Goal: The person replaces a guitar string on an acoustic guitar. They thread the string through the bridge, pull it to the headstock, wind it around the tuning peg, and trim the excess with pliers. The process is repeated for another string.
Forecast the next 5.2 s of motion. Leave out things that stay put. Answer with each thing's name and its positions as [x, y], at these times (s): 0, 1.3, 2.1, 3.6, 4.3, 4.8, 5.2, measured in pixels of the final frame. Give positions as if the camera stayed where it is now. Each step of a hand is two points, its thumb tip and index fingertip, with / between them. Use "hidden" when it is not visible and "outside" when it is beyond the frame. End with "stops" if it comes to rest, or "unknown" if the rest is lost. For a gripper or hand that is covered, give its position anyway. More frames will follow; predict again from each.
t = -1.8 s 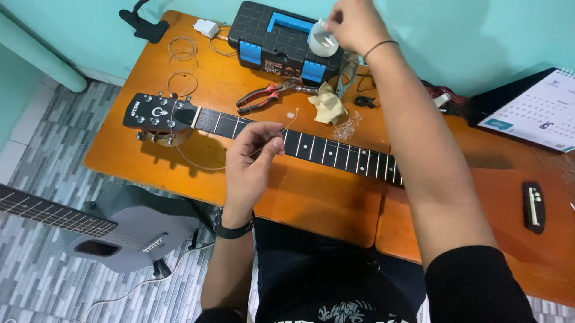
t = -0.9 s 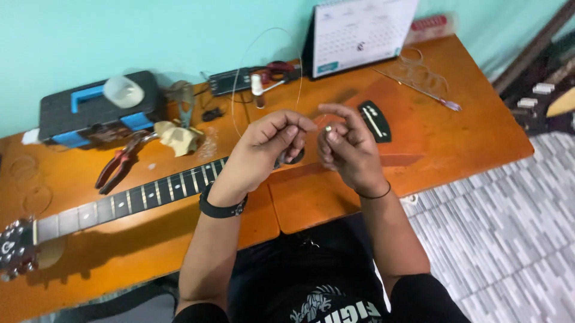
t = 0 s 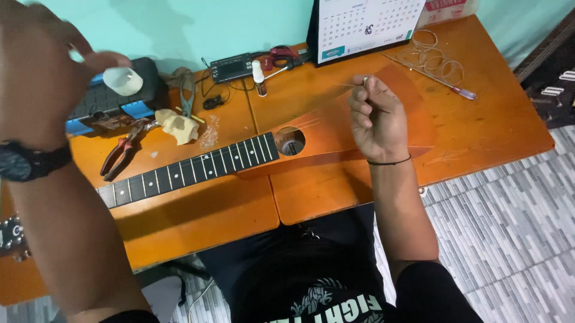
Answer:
guitar string: [305, 83] [265, 133] [270, 127] [272, 122] [270, 122] [266, 119] [262, 116]
white bridge pin: [366, 80] [394, 89] [394, 97] [384, 101] [381, 101] [382, 102] hidden
left hand: [126, 54]/[72, 60] [362, 90]/[366, 91] [372, 99]/[373, 97] [374, 100]/[371, 101] [368, 99]/[371, 100] [367, 102]/[374, 99] [369, 104]/[364, 105]
right hand: [370, 81]/[359, 80] [391, 88]/[393, 81] [401, 93]/[397, 85] [390, 99]/[382, 93] [390, 102]/[381, 99] [393, 104]/[383, 101] [387, 101]/[381, 99]

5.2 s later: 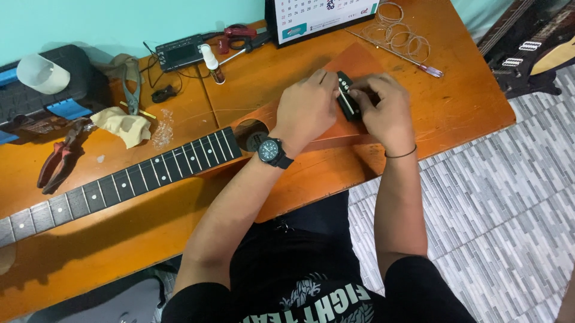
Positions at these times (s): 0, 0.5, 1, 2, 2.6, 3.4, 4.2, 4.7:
guitar string: [220, 111] [213, 114] [210, 113] [152, 135] outside outside outside outside
left hand: [335, 92]/[331, 93] [331, 92]/[328, 96] [324, 94]/[321, 93] [92, 142]/[99, 149] outside outside outside outside
right hand: [353, 88]/[348, 86] [348, 92]/[356, 89] [349, 90]/[353, 86] [196, 125]/[200, 130] outside outside outside outside

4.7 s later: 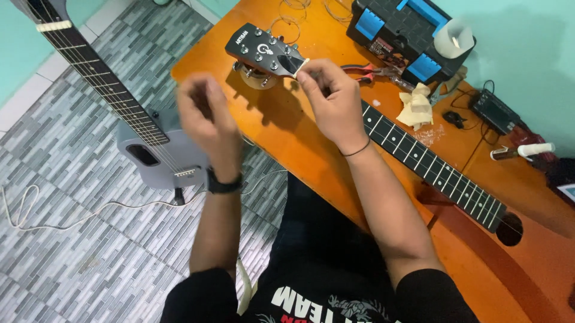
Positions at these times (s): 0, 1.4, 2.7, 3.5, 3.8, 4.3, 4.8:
guitar string: [289, 77] [294, 79] [322, 98] stops
left hand: [212, 85]/[213, 81] outside [216, 29]/[216, 32] [229, 25]/[219, 46] [230, 27]/[220, 43] [230, 26]/[230, 35] [230, 31]/[235, 34]
right hand: [301, 74]/[298, 81] [307, 94]/[306, 96] [341, 105]/[335, 107] [335, 103]/[335, 104] stops

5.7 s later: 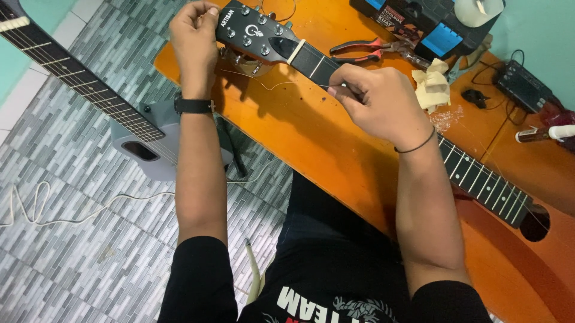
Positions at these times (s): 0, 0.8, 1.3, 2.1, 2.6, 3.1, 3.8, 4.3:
left hand: [212, 10]/[217, 13] [215, 11]/[222, 11] [222, 9]/[228, 8] [230, 5]/[231, 7] [223, 8]/[231, 9] stops

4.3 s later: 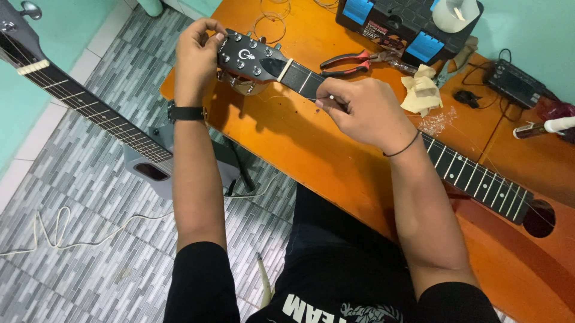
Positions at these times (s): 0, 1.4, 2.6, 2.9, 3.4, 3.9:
guitar string: [308, 99] [307, 100] [271, 122] [215, 105] [263, 57] [221, 87]
left hand: [218, 34]/[225, 35] [222, 35]/[229, 35] [238, 27]/[237, 34] [235, 21]/[234, 28] [242, 12]/[243, 17] [244, 8]/[247, 7]
right hand: [324, 103]/[321, 104] [320, 104]/[322, 101] [284, 119]/[286, 123] [228, 101]/[243, 103] [267, 55]/[270, 62] [215, 106]/[223, 115]

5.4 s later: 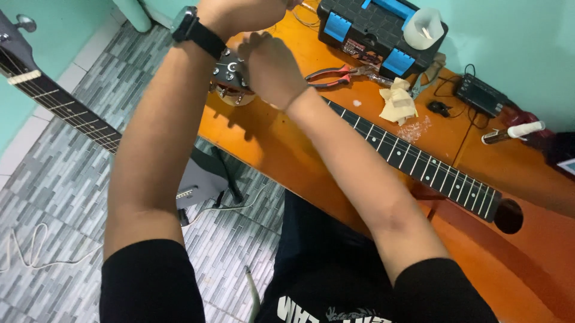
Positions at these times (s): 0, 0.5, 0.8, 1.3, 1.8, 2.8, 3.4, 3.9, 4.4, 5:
guitar string: [256, 38] [281, 75] [283, 78] [281, 77] [253, 56] [257, 65] [256, 66] [262, 62] [263, 49] [261, 66]
roll of tape: [236, 95] [236, 95] [236, 95] [236, 95] [236, 95] [236, 95] [236, 95] [236, 95] [242, 90] [257, 102]
right hand: [239, 61]/[246, 53] [287, 78]/[282, 77] [293, 80]/[283, 84] [285, 80]/[288, 80] [265, 30]/[248, 28] [237, 43]/[235, 47] [246, 50]/[238, 50] [248, 44]/[239, 46] [243, 33]/[237, 31] [244, 51]/[238, 52]

